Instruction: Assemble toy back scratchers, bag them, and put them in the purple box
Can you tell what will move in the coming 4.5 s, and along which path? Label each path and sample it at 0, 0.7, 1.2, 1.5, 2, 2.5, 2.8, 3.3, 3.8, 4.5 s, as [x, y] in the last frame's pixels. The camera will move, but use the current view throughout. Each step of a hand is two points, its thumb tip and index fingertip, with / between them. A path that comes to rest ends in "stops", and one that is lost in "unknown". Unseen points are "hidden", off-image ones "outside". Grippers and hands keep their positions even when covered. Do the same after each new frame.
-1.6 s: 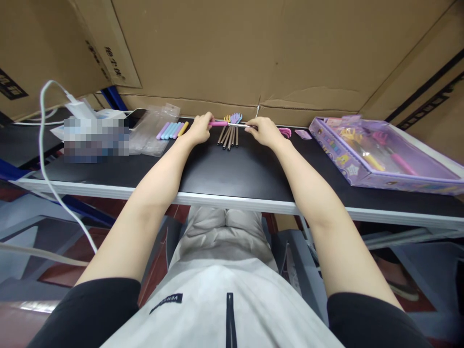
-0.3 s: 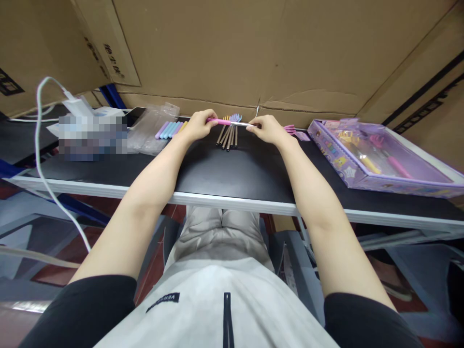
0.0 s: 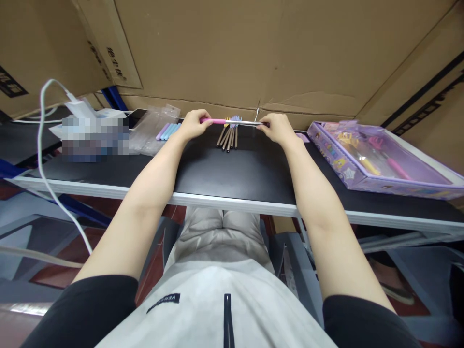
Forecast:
pink telescopic back scratcher: [246, 124] [236, 124] [239, 122] [241, 127] [240, 128] [238, 128] [239, 127] [239, 130] [244, 133] [249, 139]
left hand: [210, 121]/[210, 122] [191, 113]/[196, 121] [201, 109]/[206, 116] [206, 115]/[211, 122] [206, 122]/[209, 128] [210, 116]/[209, 122] [220, 130]/[219, 130] [223, 135]/[223, 137] [237, 135]/[239, 135] [213, 139]/[213, 133]
right hand: [254, 124]/[254, 126] [246, 126]/[253, 133] [244, 126]/[249, 134] [248, 131]/[251, 136] [248, 131]/[250, 136] [240, 131]/[245, 137] [241, 130]/[245, 133] [248, 128]/[248, 129] [243, 134]/[239, 134] [251, 141]/[246, 136]

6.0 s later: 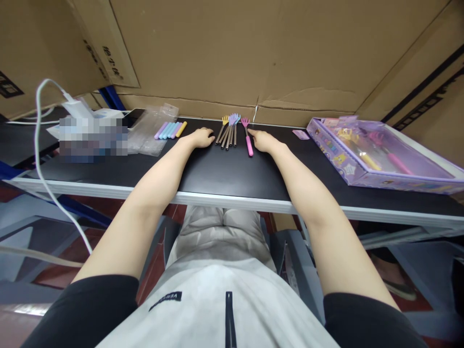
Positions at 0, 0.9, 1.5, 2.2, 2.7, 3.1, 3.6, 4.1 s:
pink telescopic back scratcher: [248, 137] [247, 139] [248, 137] [252, 131] [242, 129] [235, 125] [239, 119] [249, 115]
left hand: [213, 137]/[212, 132] [213, 137]/[212, 132] [213, 137]/[212, 132] [231, 131]/[229, 136] [227, 133]/[226, 136] [221, 129]/[221, 134] [225, 126]/[225, 130] [201, 120]/[202, 122]
right hand: [254, 139]/[246, 130] [251, 139]/[243, 139] [251, 136]/[243, 138] [241, 132]/[234, 131] [242, 130]/[237, 130] [245, 125]/[252, 117] [250, 106]/[256, 114] [298, 92]/[302, 112]

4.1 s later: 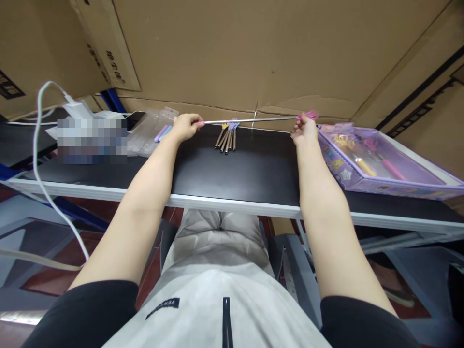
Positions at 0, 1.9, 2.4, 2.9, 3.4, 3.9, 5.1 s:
pink telescopic back scratcher: [248, 120] [249, 119] [251, 121] [248, 120] [238, 120] [235, 113] [238, 117]
left hand: [201, 123]/[202, 126] [201, 120]/[201, 123] [202, 124]/[202, 125] [210, 124]/[211, 125] [220, 125]/[221, 127] [207, 117]/[206, 120] [205, 122]/[206, 125]

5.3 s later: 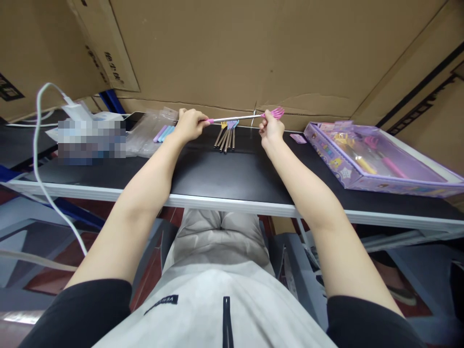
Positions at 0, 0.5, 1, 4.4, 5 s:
pink telescopic back scratcher: [236, 118] [237, 120] [242, 120] [252, 146] [252, 146]
left hand: [208, 123]/[209, 125] [217, 125]/[219, 127] [225, 128]/[223, 131] [176, 116]/[174, 114] [161, 132]/[145, 120]
right hand: [262, 102]/[265, 116] [253, 106]/[256, 118] [256, 105]/[260, 117] [258, 143]/[259, 148] [256, 143]/[255, 147]

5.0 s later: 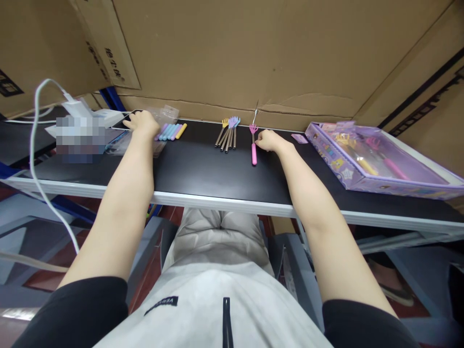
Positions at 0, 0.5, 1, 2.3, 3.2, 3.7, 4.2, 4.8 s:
clear plastic sleeve bag: [158, 130] [158, 132] [159, 131] [211, 110] [226, 127] [210, 121] [213, 123] [221, 137]
left hand: [162, 131]/[146, 118] [158, 135]/[148, 125] [173, 123]/[167, 115] [208, 115]/[202, 93] [199, 104]/[195, 99] [196, 119]/[192, 102] [206, 114]/[203, 98] [219, 139]/[229, 130]
right hand: [257, 143]/[256, 147] [258, 143]/[257, 148] [258, 143]/[257, 146] [236, 123]/[237, 130] [231, 138]/[238, 135] [234, 139]/[242, 138] [236, 137]/[242, 135] [235, 142]/[240, 140]

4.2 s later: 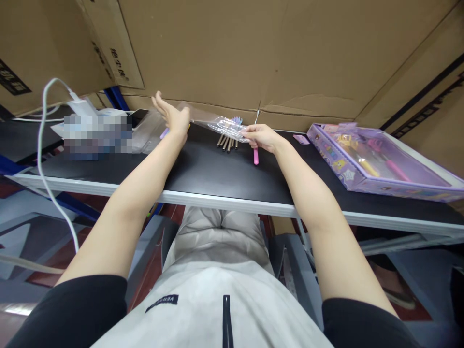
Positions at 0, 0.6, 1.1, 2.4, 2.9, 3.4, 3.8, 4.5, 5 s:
pink telescopic back scratcher: [255, 148] [255, 148] [255, 148] [255, 148] [255, 148] [266, 146] [266, 133] [257, 133] [245, 134]
clear plastic sleeve bag: [216, 123] [223, 136] [217, 136] [206, 132] [201, 130] [190, 128] [186, 126] [184, 125] [190, 129]
left hand: [209, 114]/[206, 98] [221, 139]/[232, 130] [218, 137]/[228, 130] [220, 138]/[225, 130] [208, 133]/[213, 131] [202, 134]/[207, 133] [200, 133]/[205, 131] [197, 131]/[202, 129] [203, 134]/[207, 131]
right hand: [238, 137]/[244, 135] [237, 142]/[242, 140] [241, 143]/[243, 141] [240, 143]/[246, 140] [249, 138]/[253, 140] [264, 152]/[266, 149] [274, 139]/[275, 136] [264, 133]/[268, 132] [249, 137]/[255, 133]

